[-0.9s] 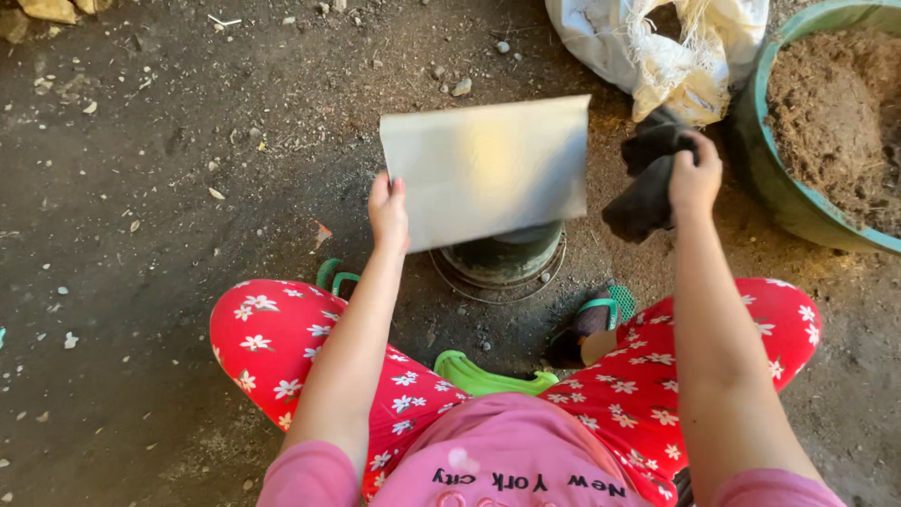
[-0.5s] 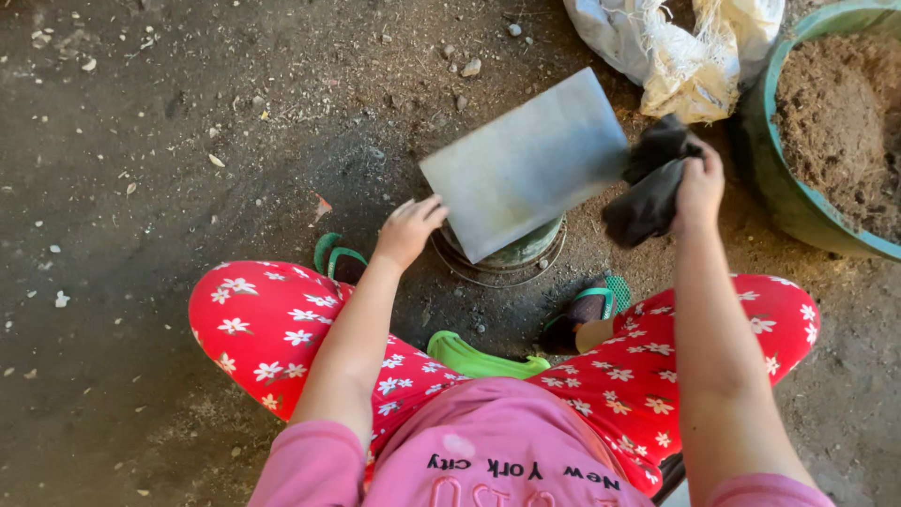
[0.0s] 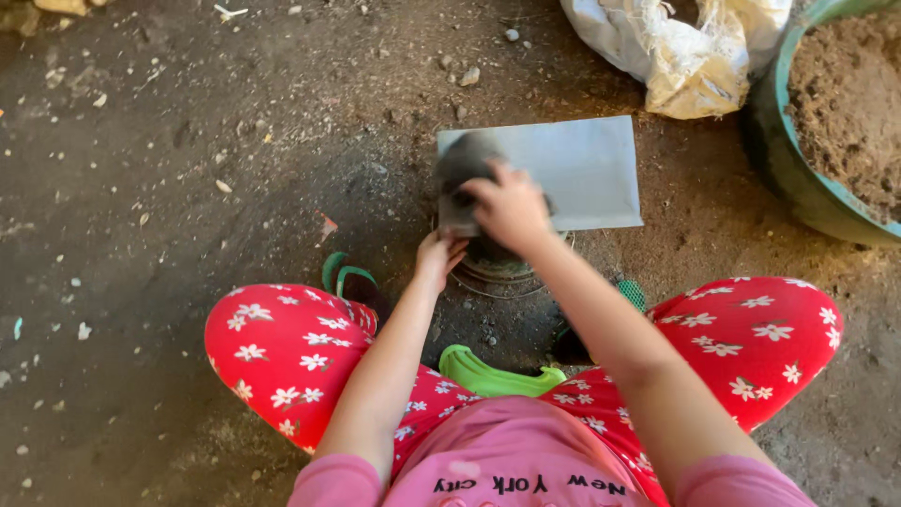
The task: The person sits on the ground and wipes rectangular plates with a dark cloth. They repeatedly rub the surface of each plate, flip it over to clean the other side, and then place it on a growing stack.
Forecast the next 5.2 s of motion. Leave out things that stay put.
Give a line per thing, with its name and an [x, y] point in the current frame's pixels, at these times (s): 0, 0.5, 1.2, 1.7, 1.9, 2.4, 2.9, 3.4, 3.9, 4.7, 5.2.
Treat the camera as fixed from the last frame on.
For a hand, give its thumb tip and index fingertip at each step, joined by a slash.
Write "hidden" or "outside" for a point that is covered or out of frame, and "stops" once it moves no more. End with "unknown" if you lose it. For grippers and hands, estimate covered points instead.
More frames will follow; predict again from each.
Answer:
gray rectangular plate: [542, 175] [545, 188] [525, 189] [511, 186] [497, 198] [500, 201] [395, 96] outside outside outside outside
dark cloth: [470, 176] [486, 166] [656, 167] [612, 186] [649, 245] [618, 168] [566, 170] [526, 191] stops
left hand: [451, 227]/[455, 228] [439, 243]/[444, 243] [441, 235]/[418, 216] [439, 237]/[427, 224] [421, 246]/[409, 238] [425, 211]/[429, 214] [313, 187]/[315, 169] [574, 256]/[583, 238] [508, 193]/[516, 185] [484, 188]/[491, 179] [440, 182]/[442, 184]
right hand: [483, 212]/[468, 188] [486, 202]/[475, 176] [662, 172]/[669, 135] [614, 228]/[594, 189] [658, 230]/[676, 195] [613, 219]/[611, 176] [565, 198]/[594, 158] [847, 264]/[860, 243] outside outside [852, 449]/[856, 459]

